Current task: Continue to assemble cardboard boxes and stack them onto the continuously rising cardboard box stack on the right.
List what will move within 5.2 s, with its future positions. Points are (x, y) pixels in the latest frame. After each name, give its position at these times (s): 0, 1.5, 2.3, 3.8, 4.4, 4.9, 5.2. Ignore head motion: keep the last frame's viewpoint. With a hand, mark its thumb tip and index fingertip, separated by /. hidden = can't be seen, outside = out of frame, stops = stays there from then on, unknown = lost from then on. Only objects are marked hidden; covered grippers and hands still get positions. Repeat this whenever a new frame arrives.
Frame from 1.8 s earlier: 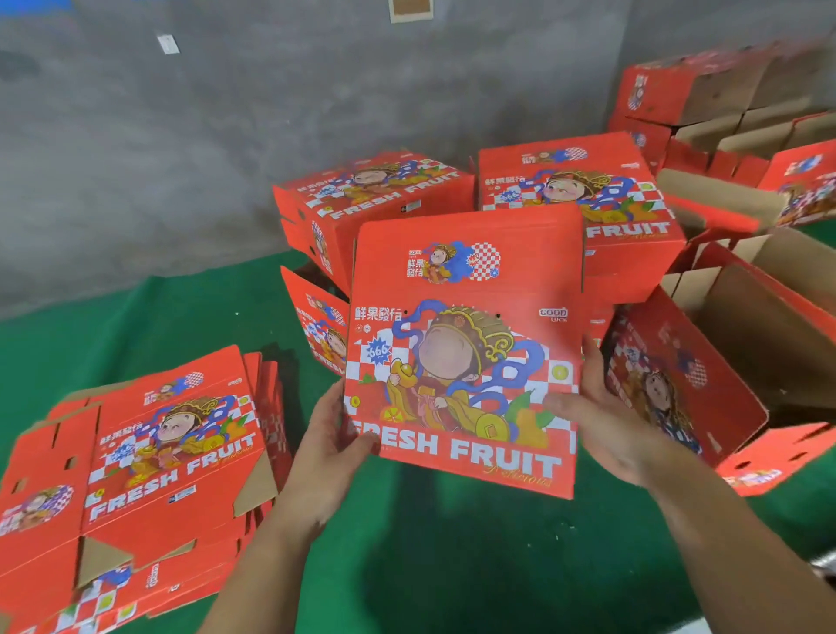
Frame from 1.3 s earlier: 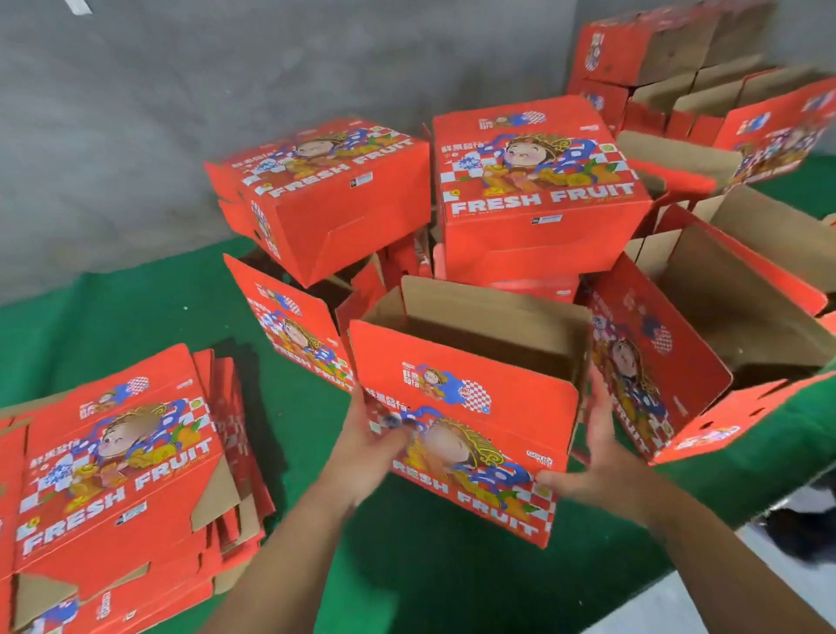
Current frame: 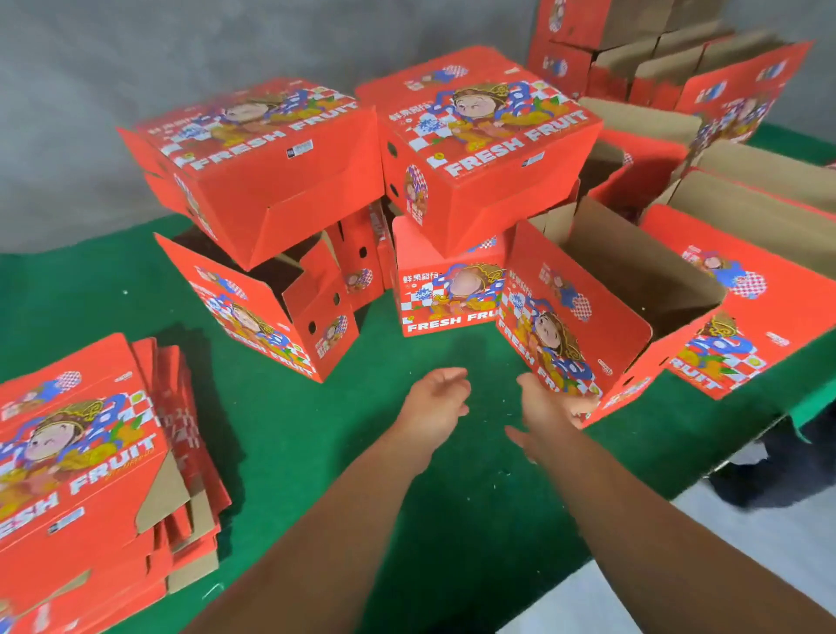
red fresh fruit cardboard box: (604, 314) hidden (578, 310) stops
red fresh fruit cardboard box: (59, 457) outside outside (219, 568) (133, 485) (166, 450) (195, 437)
left hand: (463, 383)/(466, 372) (67, 617)/(17, 571) outside (131, 625)/(129, 627) (49, 491)/(63, 499) (107, 423)/(101, 409) (141, 426)/(114, 439)
right hand: (522, 378)/(569, 393) (243, 484)/(230, 478) (259, 460)/(253, 470) (456, 340)/(454, 348) (330, 349)/(333, 330) (370, 351)/(366, 332) (396, 362)/(392, 347)

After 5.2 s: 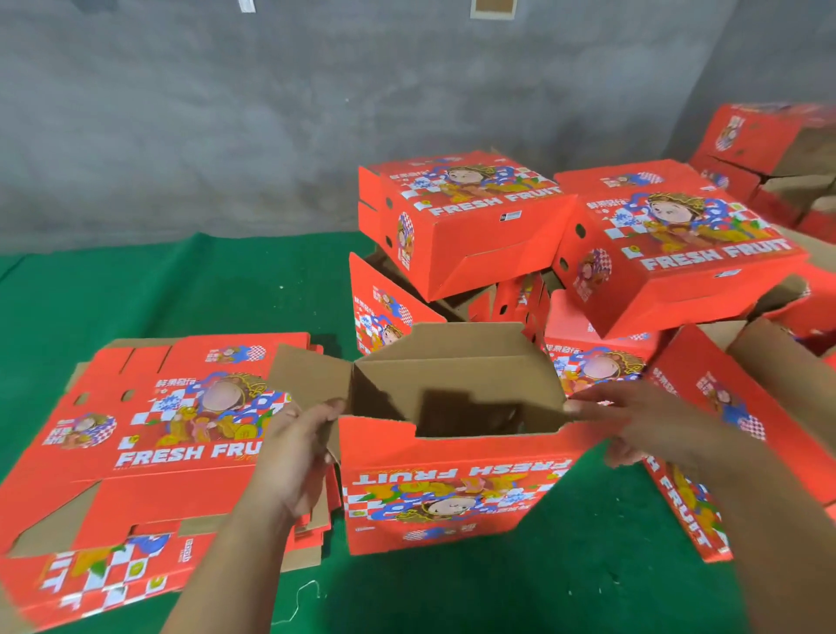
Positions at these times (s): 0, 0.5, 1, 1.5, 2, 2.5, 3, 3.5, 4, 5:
red fresh fruit cardboard box: (451, 444) (439, 446) (430, 440) (429, 439) (435, 436) (458, 440) (461, 465) (470, 486) (461, 480) (470, 486)
left hand: (341, 413)/(335, 419) (294, 399)/(259, 375) (342, 402)/(325, 378) (344, 459)/(367, 410) (392, 412)/(392, 375) (417, 398)/(420, 372) (411, 387)/(418, 398) (433, 455)/(441, 417) (410, 444)/(379, 399) (412, 421)/(400, 410)
right hand: (570, 428)/(566, 413) (559, 415)/(585, 391) (426, 441)/(425, 408) (453, 431)/(465, 362) (454, 432)/(466, 359) (537, 446)/(588, 396) (543, 461)/(538, 445) (521, 461)/(569, 418) (513, 464)/(558, 405) (517, 434)/(564, 407)

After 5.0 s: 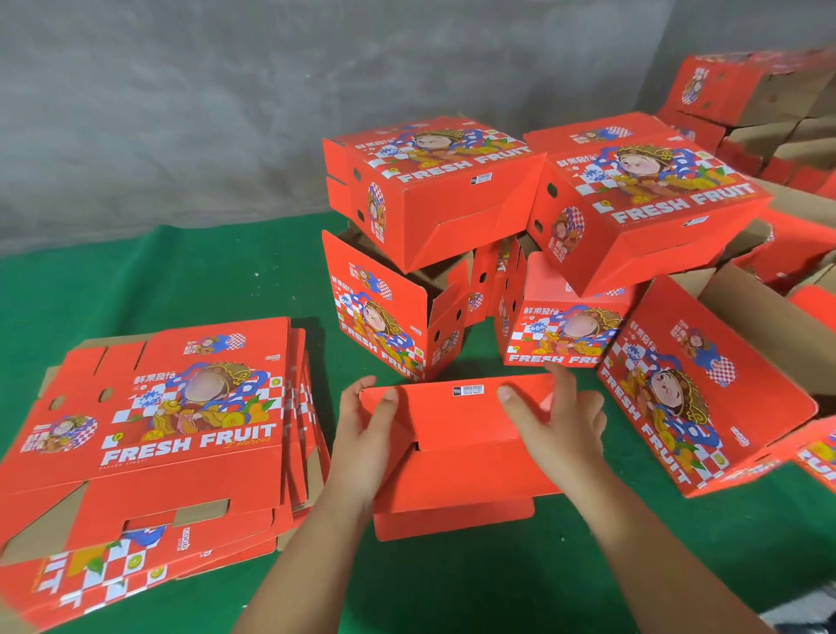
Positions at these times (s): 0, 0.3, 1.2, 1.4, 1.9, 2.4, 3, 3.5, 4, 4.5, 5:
red fresh fruit cardboard box: (460, 447) (465, 454) (494, 452) (522, 449) (568, 423) (666, 401) (713, 401) (705, 380) (678, 372) (738, 363) (630, 381)
left hand: (398, 390)/(385, 380) (429, 432)/(373, 383) (417, 417)/(420, 415) (438, 444)/(439, 411) (478, 450)/(477, 381) (500, 457)/(506, 428) (500, 457)/(511, 435) (499, 464)/(508, 443) (534, 437)/(545, 413) (561, 430)/(570, 412) (435, 429)/(435, 417)
right hand: (501, 392)/(545, 364) (495, 426)/(559, 364) (579, 413)/(550, 425) (596, 415)/(571, 463) (607, 497)/(651, 415) (645, 487)/(736, 439) (693, 498)/(793, 470) (673, 464)/(746, 444) (650, 456)/(745, 437) (695, 436)/(697, 465) (427, 435)/(425, 436)

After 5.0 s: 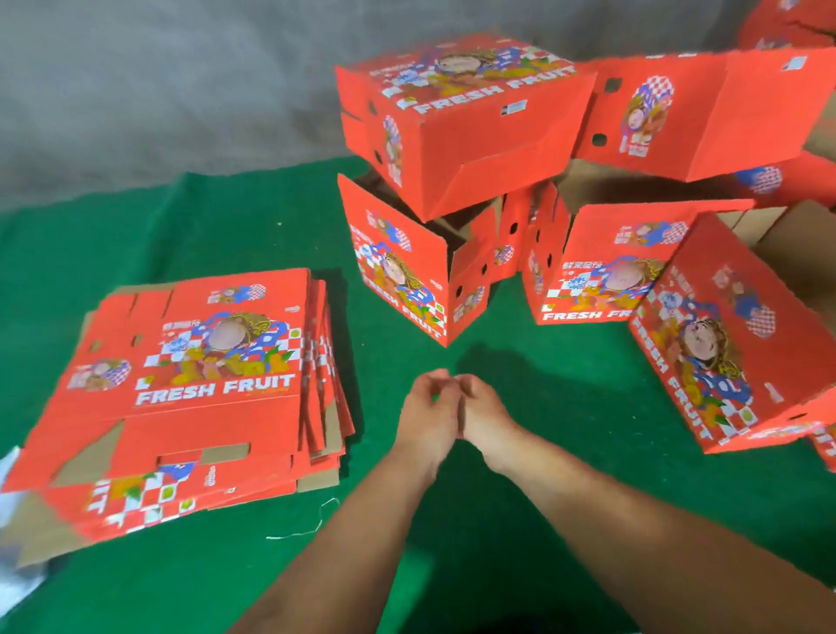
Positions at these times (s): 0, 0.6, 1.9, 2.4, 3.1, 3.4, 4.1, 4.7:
red fresh fruit cardboard box: (183, 373) (164, 371) (250, 386) (253, 357) (244, 349) (215, 369) (280, 356) (388, 327)
left hand: (450, 390)/(451, 377) (303, 442)/(283, 398) (263, 448)/(282, 413) (257, 356)/(284, 332) (160, 344)/(30, 292) (159, 361)/(168, 341) (172, 362)/(236, 359) (237, 313)/(282, 315)
right hand: (442, 395)/(440, 395) (378, 429)/(370, 429) (439, 412)/(434, 391) (364, 359)/(398, 286) (381, 272)/(374, 265) (387, 276)/(380, 269) (395, 291)/(412, 274) (520, 243)/(523, 259)

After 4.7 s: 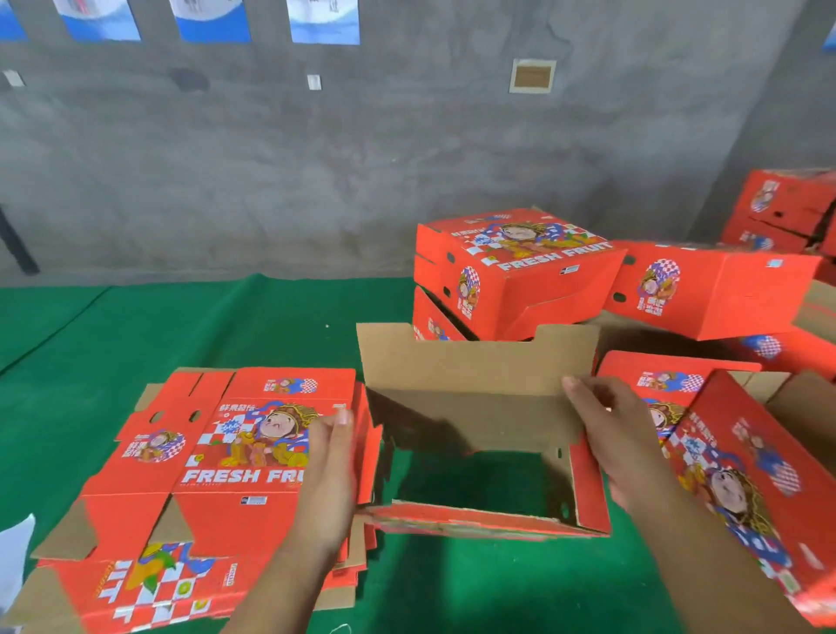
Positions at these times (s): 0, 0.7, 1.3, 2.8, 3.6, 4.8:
red fresh fruit cardboard box: (477, 438) (500, 414) (518, 434) (530, 499) (536, 509) (526, 515)
left hand: (337, 408)/(362, 414) (458, 419)/(456, 454) (494, 456)/(497, 479) (441, 426)/(433, 410) (443, 476)/(448, 440) (501, 429)/(483, 417)
right hand: (565, 378)/(566, 391) (502, 488)/(556, 432) (482, 570)/(505, 452) (616, 422)/(593, 437) (689, 471)/(683, 435) (584, 446)/(591, 443)

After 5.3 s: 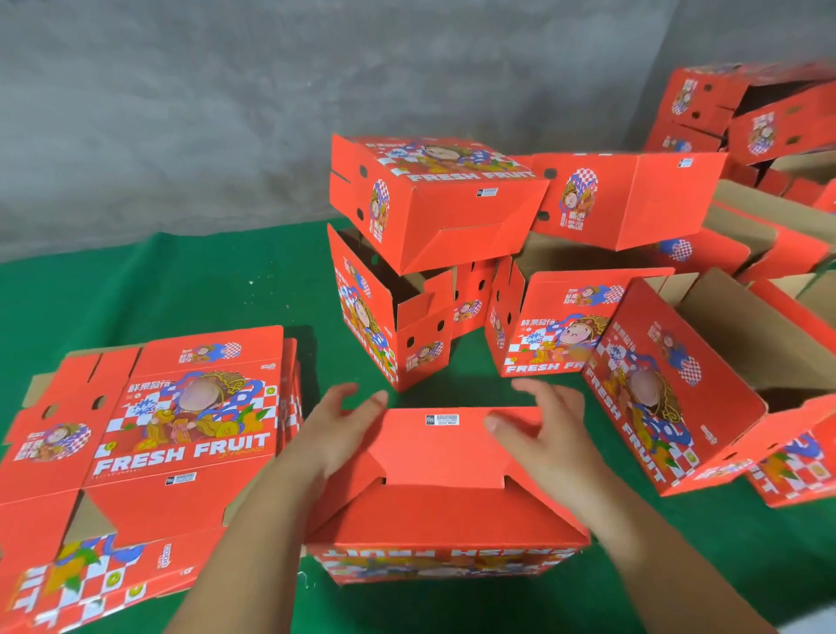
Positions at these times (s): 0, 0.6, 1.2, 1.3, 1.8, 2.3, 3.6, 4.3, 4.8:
red fresh fruit cardboard box: (447, 490) (513, 396) (608, 312) (661, 276) outside outside hidden hidden hidden
red fresh fruit cardboard box: (144, 438) (144, 438) (144, 438) (144, 438) (144, 438) (144, 438) (204, 428) (277, 435) (411, 464)
left hand: (386, 395)/(367, 389) (396, 394)/(383, 320) (496, 382)/(475, 331) (542, 374)/(507, 303) (703, 332)/(714, 315) (487, 380)/(495, 367) (202, 521)/(143, 481) (255, 509)/(183, 457) (222, 474)/(246, 481)
right hand: (493, 414)/(510, 386) (593, 424)/(561, 425) (722, 372)/(747, 309) (780, 344)/(810, 278) (712, 333)/(762, 294) (488, 401)/(479, 351) (381, 449)/(381, 445) (445, 424)/(423, 398) (593, 364)/(567, 365)

